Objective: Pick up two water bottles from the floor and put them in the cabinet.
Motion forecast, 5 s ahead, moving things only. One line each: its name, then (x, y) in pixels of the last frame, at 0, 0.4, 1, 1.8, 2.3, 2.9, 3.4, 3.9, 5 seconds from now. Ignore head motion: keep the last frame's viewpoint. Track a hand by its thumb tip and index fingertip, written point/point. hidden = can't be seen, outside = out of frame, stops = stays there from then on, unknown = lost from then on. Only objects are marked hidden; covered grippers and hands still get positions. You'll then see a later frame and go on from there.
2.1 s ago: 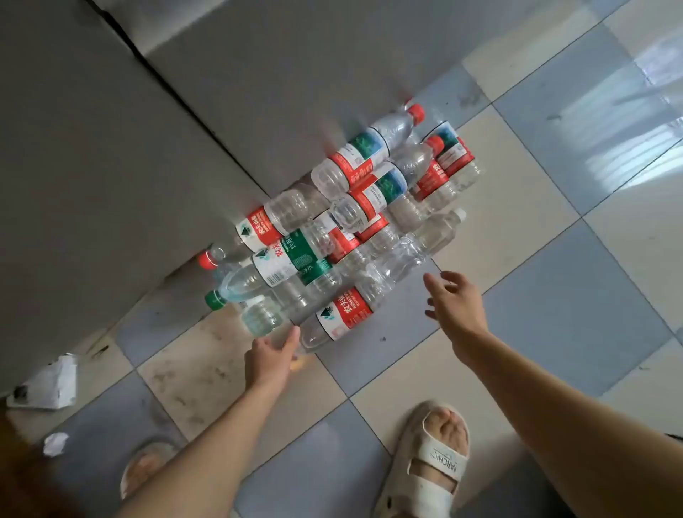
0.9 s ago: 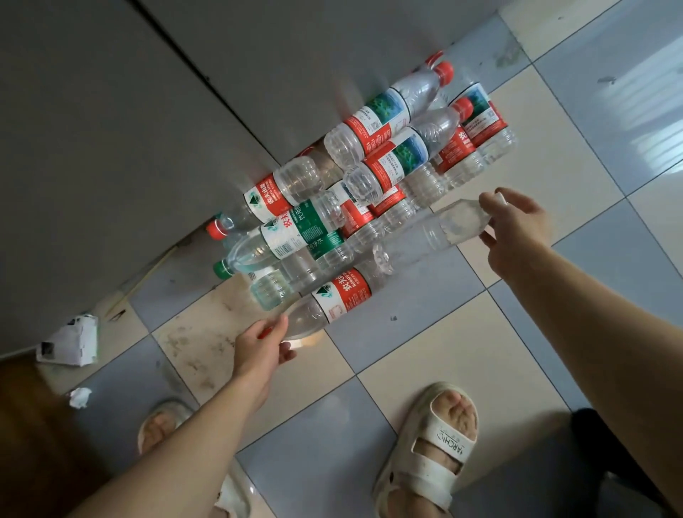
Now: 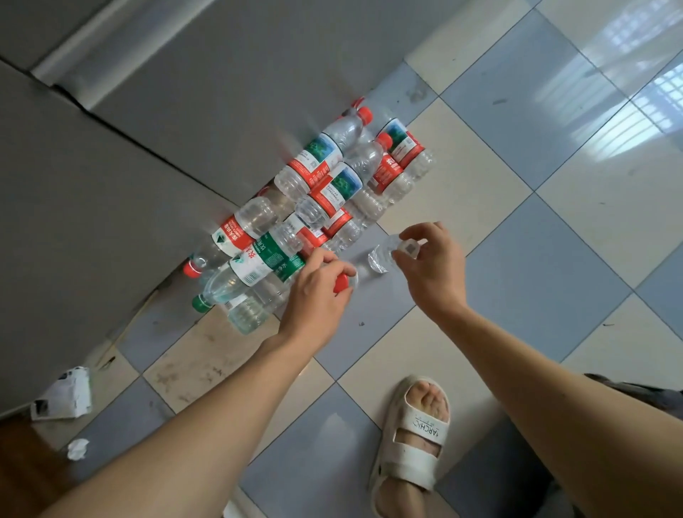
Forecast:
left hand: (347, 285)/(352, 274) (356, 292)/(341, 253) (360, 291)/(340, 260) unknown
right hand: (393, 251)/(398, 238) (383, 266)/(402, 232) (375, 271)/(390, 241) unknown

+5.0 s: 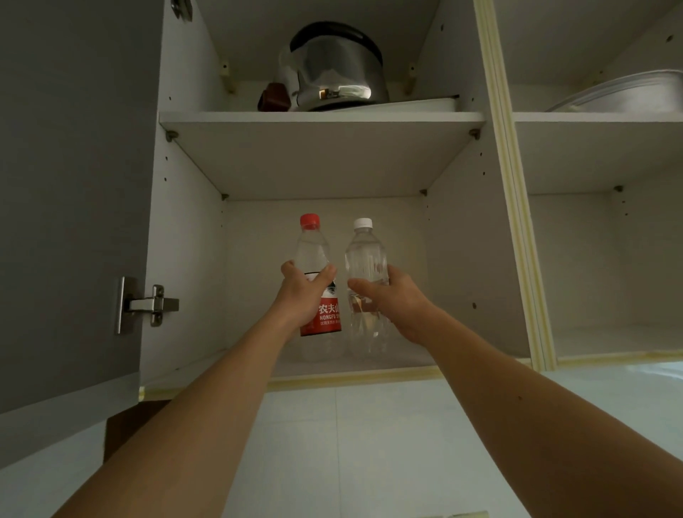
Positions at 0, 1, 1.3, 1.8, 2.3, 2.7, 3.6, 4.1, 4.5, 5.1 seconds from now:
left hand: (330, 264)/(300, 261) (409, 283)/(380, 275) outside unknown
right hand: (349, 284)/(357, 275) (556, 362)/(544, 351) outside unknown

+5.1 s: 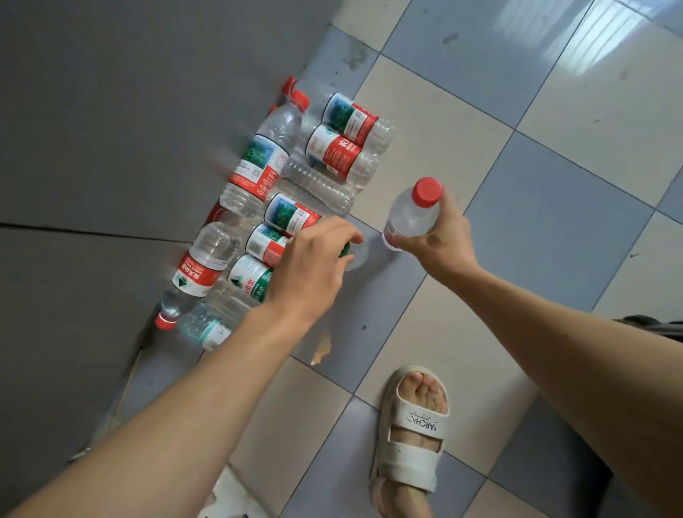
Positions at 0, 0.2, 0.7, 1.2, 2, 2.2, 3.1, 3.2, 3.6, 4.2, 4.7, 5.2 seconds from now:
green-capped water bottle with green label: (350, 253) (356, 247) (349, 253) (332, 240) hidden hidden hidden hidden hidden hidden hidden hidden
red-capped water bottle with landscape label: (412, 215) (410, 216) (409, 218) (403, 202) hidden hidden hidden hidden hidden hidden hidden hidden
left hand: (348, 257)/(356, 241) (357, 257)/(360, 224) (374, 276)/(342, 234) (362, 253)/(329, 227) unknown
right hand: (387, 235)/(416, 192) (392, 238)/(413, 196) (397, 248)/(409, 197) (380, 231)/(399, 193) unknown

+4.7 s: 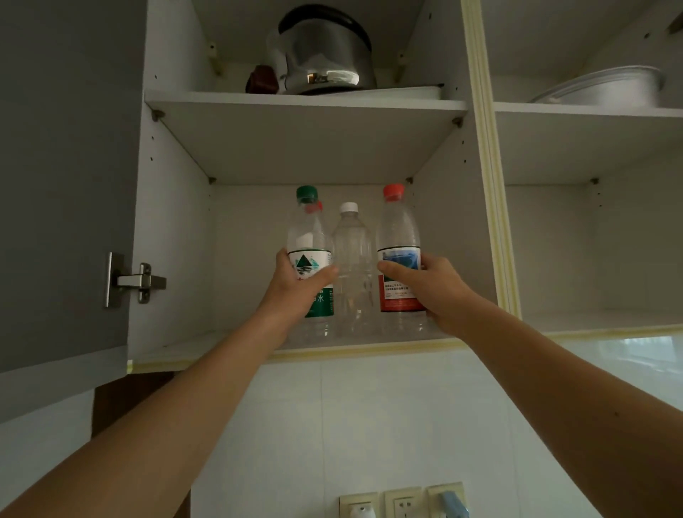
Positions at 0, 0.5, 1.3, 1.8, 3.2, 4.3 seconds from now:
green-capped water bottle with green label: (311, 265) (328, 266) (334, 269) (364, 264) hidden hidden
red-capped water bottle with landscape label: (399, 262) (394, 264) (391, 265) (433, 264) hidden hidden
left hand: (334, 265)/(308, 252) (352, 268)/(319, 253) (354, 268)/(314, 267) (441, 243)/(401, 233) unknown
right hand: (381, 264)/(389, 262) (374, 271)/(384, 267) (381, 276)/(400, 273) (596, 327)/(587, 308) unknown

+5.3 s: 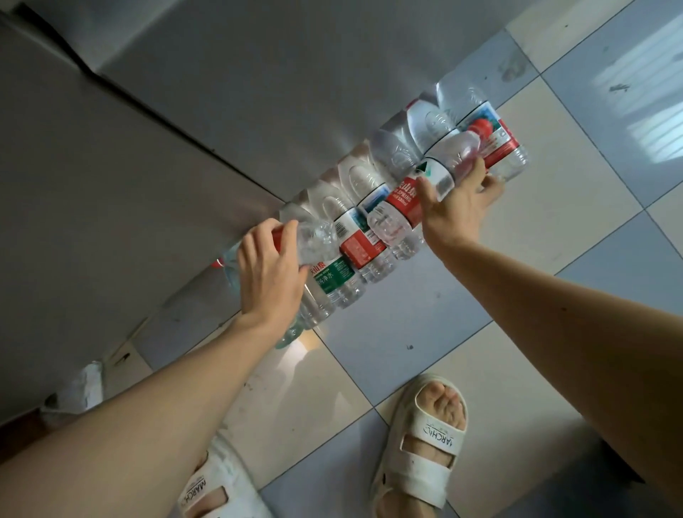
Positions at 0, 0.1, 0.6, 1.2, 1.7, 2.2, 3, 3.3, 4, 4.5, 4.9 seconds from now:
red-capped water bottle with red and white label: (284, 245) (286, 246) (318, 242) (491, 310) (488, 283) (476, 283) (468, 254) (469, 211) hidden hidden hidden
red-capped water bottle with landscape label: (429, 182) (425, 184) (432, 193) (586, 217) (587, 238) (574, 240) (577, 236) (631, 200) hidden hidden hidden
left hand: (304, 273)/(289, 229) (305, 272)/(291, 229) (335, 264)/(312, 217) (482, 259)/(473, 293) (466, 253)/(485, 288) (443, 277)/(434, 270) (505, 280)/(487, 253) (536, 250)/(493, 211) unknown
right hand: (418, 176)/(470, 155) (411, 179)/(461, 164) (414, 193)/(443, 188) (539, 239)/(582, 201) (551, 256)/(600, 222) (545, 269)/(612, 214) (541, 254)/(575, 219) (575, 236)/(626, 168) unknown

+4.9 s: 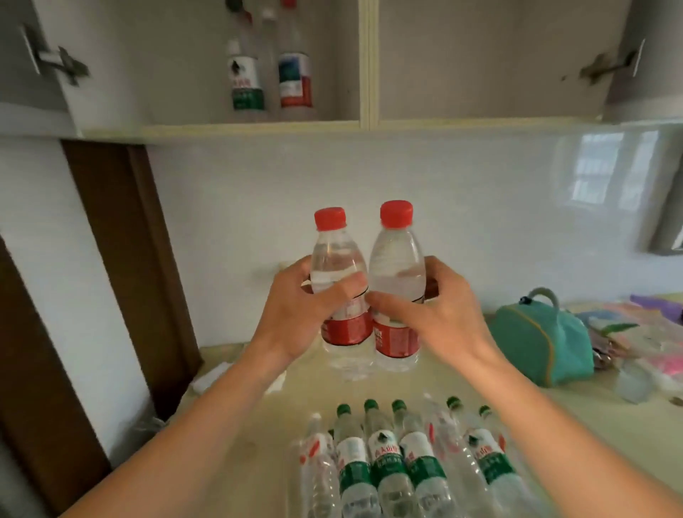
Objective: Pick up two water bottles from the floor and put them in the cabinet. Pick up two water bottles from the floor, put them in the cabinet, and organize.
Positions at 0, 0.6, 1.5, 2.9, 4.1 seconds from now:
red-capped water bottle with red and white label: (341, 294) (216, 56) (234, 64) (265, 70) hidden
red-capped water bottle with landscape label: (396, 288) (322, 58) (299, 52) (308, 64) hidden
left hand: (361, 277)/(356, 264) outside (245, 46)/(234, 30) (283, 85)/(253, 46) (355, 444)/(343, 485)
right hand: (373, 296)/(393, 271) (298, 34)/(322, 37) (276, 29)/(305, 36) (298, 91)/(318, 78) (407, 483)/(404, 502)

